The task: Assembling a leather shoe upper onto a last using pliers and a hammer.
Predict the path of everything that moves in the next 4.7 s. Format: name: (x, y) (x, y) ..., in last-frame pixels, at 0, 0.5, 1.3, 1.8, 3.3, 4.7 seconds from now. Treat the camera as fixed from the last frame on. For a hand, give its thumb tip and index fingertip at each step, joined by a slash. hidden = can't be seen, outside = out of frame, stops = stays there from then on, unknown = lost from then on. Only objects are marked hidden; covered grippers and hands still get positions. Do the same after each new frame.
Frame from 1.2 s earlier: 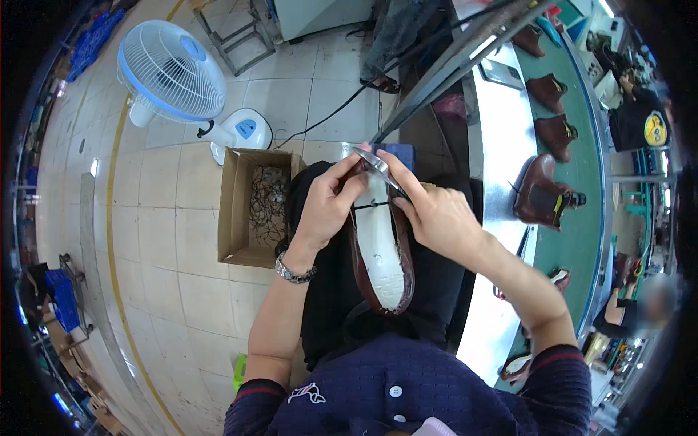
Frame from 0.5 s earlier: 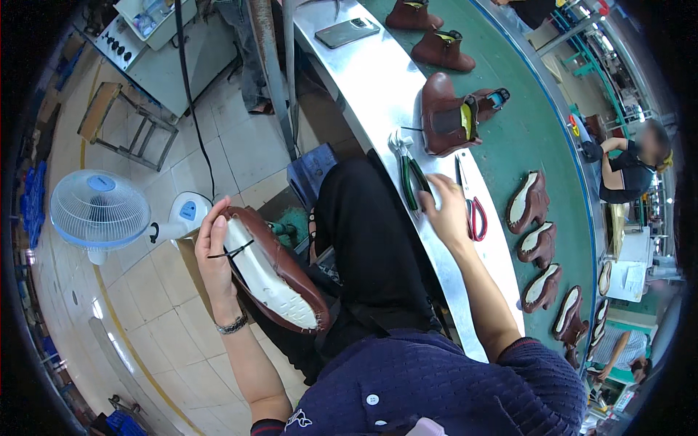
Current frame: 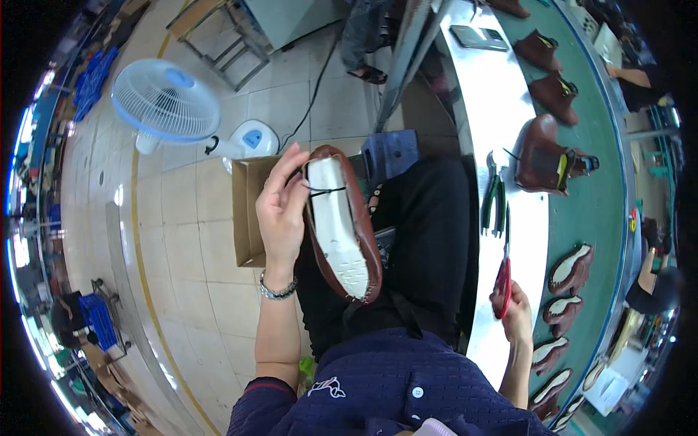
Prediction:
brown leather shoe on a last with white insole: (341, 225) (347, 219) (350, 220) (350, 220) (378, 133) (383, 157)
green-handled lasting pliers: (494, 196) (494, 196) (494, 196) (495, 195) (477, 177) (450, 134)
red-handled scissors: (505, 267) (383, 261) (518, 278) (519, 284) stops
black tie string: (324, 191) (321, 192) (266, 210) hidden hidden hidden
left hand: (306, 181)/(305, 156) (323, 196)/(320, 192) (236, 222)/(233, 214) (268, 203)/(250, 195) (396, 92)/(375, 99) (399, 181)/(396, 140)
right hand: (494, 297)/(495, 282) (397, 269)/(377, 292) (513, 292)/(527, 283) (493, 209)/(510, 194) (468, 178)/(464, 136) (444, 160)/(444, 106)

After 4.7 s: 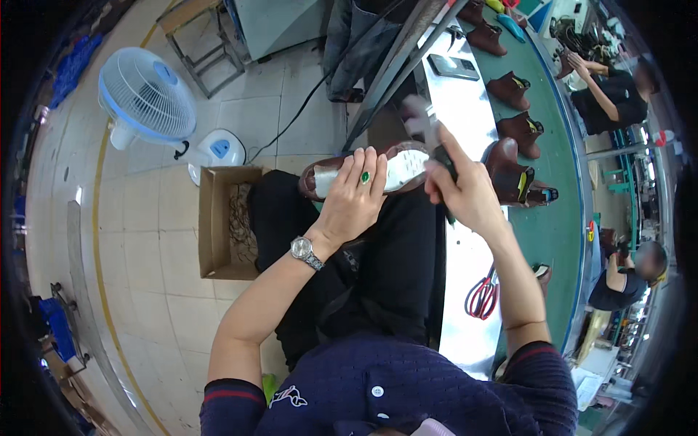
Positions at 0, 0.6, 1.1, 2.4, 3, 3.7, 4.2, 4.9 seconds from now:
brown leather shoe on a last with white insole: (369, 173) (367, 173) (363, 173) (368, 172) (366, 172) (344, 223) (325, 231) (327, 229)
green-handled lasting pliers: (438, 155) (409, 156) (362, 192) (355, 183) (340, 182) (327, 242) (314, 253) (346, 234)
left hand: (381, 196)/(383, 158) (384, 190)/(384, 155) (383, 183)/(383, 153) (357, 192)/(361, 157) (332, 188)/(333, 154) (346, 247)/(299, 198) (302, 248)/(299, 242) (302, 209)/(319, 195)
right hand: (425, 178)/(429, 132) (426, 171)/(429, 136) (421, 194)/(418, 162) (402, 186)/(394, 138) (380, 188)/(375, 139) (401, 225)/(392, 182) (363, 262)/(330, 225) (382, 244)/(336, 220)

